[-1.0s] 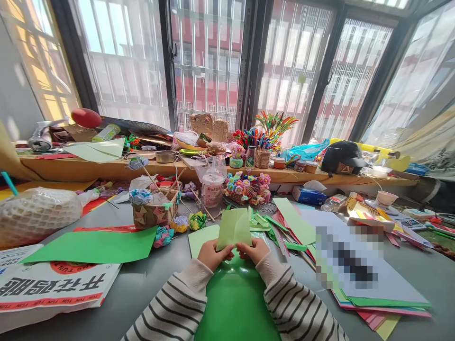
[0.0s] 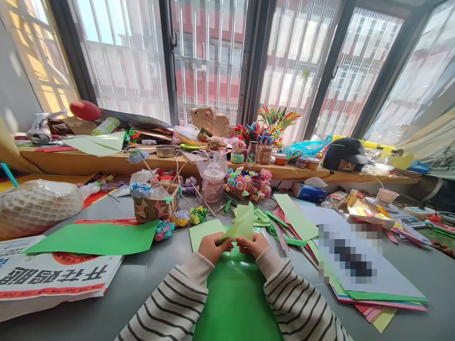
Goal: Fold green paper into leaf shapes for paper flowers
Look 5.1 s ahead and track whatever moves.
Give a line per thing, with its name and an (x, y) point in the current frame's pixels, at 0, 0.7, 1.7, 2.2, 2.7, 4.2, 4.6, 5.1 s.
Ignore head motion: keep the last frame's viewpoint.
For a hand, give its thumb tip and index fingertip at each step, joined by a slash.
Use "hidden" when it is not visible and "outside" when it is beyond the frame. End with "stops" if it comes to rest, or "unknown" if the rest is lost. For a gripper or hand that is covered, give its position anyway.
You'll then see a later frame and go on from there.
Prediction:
light green paper piece: (244, 222) (244, 228) (281, 203) (235, 239) stops
left hand: (234, 239)/(233, 246) (234, 239)/(232, 243) (229, 234)/(223, 250) (231, 243)/(227, 225) (229, 240)/(233, 237) (231, 235)/(230, 232) stops
right hand: (236, 238)/(238, 242) (237, 236)/(239, 242) (272, 216)/(267, 213) (248, 243)/(241, 233) (242, 236)/(240, 237) (243, 233)/(242, 233) stops

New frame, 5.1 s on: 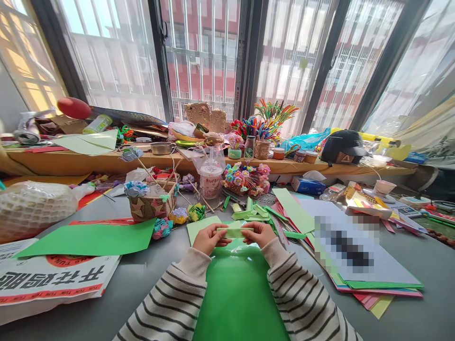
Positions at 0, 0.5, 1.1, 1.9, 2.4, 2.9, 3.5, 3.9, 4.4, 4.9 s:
left hand: (229, 230)/(227, 227) (229, 231)/(225, 230) (234, 237)/(232, 237) (228, 231)/(227, 234) (218, 224)/(217, 226) (230, 235)/(231, 233) (225, 232)/(227, 234) (226, 233)/(228, 234) (213, 225)/(215, 224) (224, 233)/(228, 233)
right hand: (241, 231)/(242, 229) (241, 231)/(242, 228) (237, 235)/(237, 237) (241, 233)/(240, 236) (254, 221)/(254, 225) (236, 235)/(233, 236) (246, 226)/(243, 225) (238, 233)/(236, 235) (244, 228)/(241, 230) (245, 228)/(241, 229)

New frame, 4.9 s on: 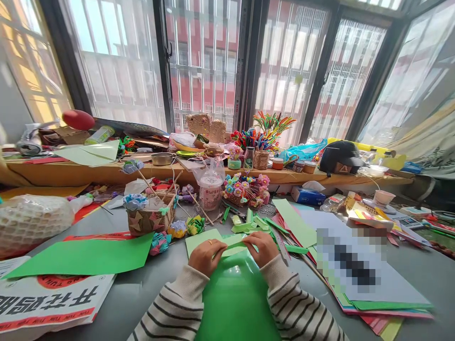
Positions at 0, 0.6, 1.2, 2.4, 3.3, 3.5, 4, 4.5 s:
light green paper piece: (235, 245) (231, 250) (235, 242) (236, 240) (237, 242) (237, 243) (235, 247) (239, 237)
right hand: (246, 242)/(242, 243) (241, 245)/(239, 247) (253, 237)/(249, 237) (252, 236)/(249, 234) (249, 240)/(245, 240) (249, 239)/(245, 236) (243, 245)/(240, 247) (257, 233)/(254, 230)

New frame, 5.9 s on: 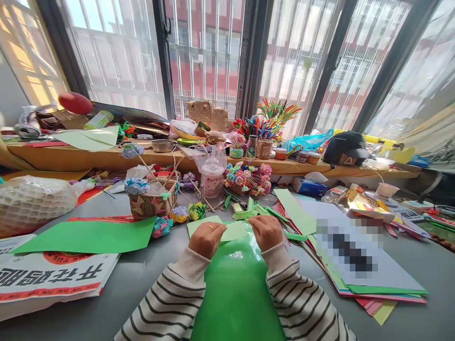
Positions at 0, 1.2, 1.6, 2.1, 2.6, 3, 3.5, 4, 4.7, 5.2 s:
light green paper piece: (235, 228) (233, 232) (230, 228) (228, 228) (228, 230) (229, 233) (229, 231) (232, 231) (234, 245) (232, 250)
left hand: (224, 229)/(227, 228) (231, 230)/(230, 236) (229, 229)/(227, 228) (229, 230)/(226, 227) (228, 230)/(226, 226) (228, 230)/(227, 227) (228, 230)/(228, 226) (229, 230)/(229, 225) (234, 236)/(234, 232) (233, 234)/(233, 235)
right hand: (252, 221)/(247, 221) (236, 231)/(236, 225) (230, 239)/(229, 226) (234, 234)/(227, 226) (232, 237)/(229, 227) (234, 235)/(229, 228) (232, 238)/(229, 229) (235, 235)/(231, 230) (238, 230)/(236, 228) (238, 230)/(238, 228)

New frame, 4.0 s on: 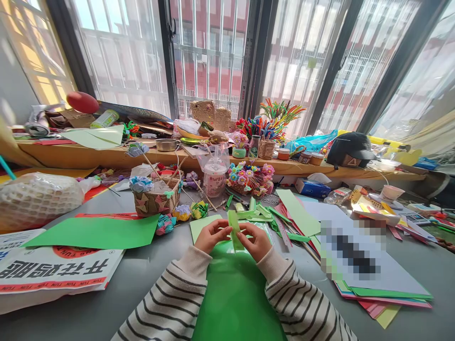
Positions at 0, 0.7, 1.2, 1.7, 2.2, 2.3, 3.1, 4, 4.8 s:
light green paper piece: (235, 230) (236, 244) (235, 248) (237, 253) (236, 254) (236, 254) (236, 255) (234, 258) (232, 269)
left hand: (232, 229)/(232, 224) (237, 235)/(236, 231) (236, 233)/(235, 234) (234, 231)/(234, 234) (233, 229)/(233, 233) (233, 229)/(233, 233) (234, 230)/(232, 237) (238, 239)/(239, 240) (240, 248)/(239, 250)
right hand: (238, 234)/(234, 229) (241, 230)/(239, 227) (241, 229)/(240, 228) (241, 233)/(235, 231) (240, 236)/(231, 233) (239, 237)/(232, 233) (239, 231)/(240, 236) (239, 235)/(242, 241) (238, 236)/(241, 244)

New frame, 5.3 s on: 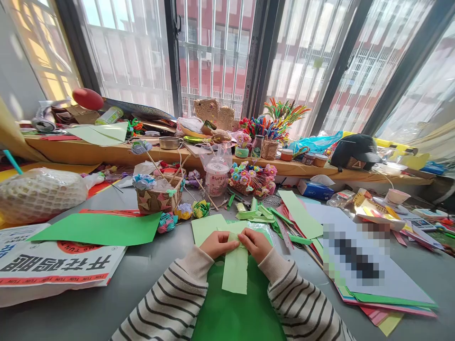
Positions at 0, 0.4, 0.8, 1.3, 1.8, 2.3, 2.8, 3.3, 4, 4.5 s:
light green paper piece: (236, 263) (235, 260) (235, 264) (239, 217) (231, 222) (231, 219) (233, 218) (234, 220) stops
left hand: (240, 243)/(239, 246) (239, 241)/(239, 242) (239, 242)/(239, 243) (237, 230)/(237, 231) (237, 236)/(235, 237) (232, 230)/(230, 230) (232, 230)/(229, 227) (234, 233)/(224, 219) (237, 240)/(228, 222) (238, 242)/(228, 223)
right hand: (239, 235)/(244, 246) (240, 233)/(247, 246) (241, 234)/(245, 241) (249, 225)/(254, 228) (244, 229)/(246, 236) (240, 235)/(243, 225) (240, 238)/(234, 234) (237, 240)/(234, 238) (239, 236)/(238, 237) (238, 236)/(240, 229)

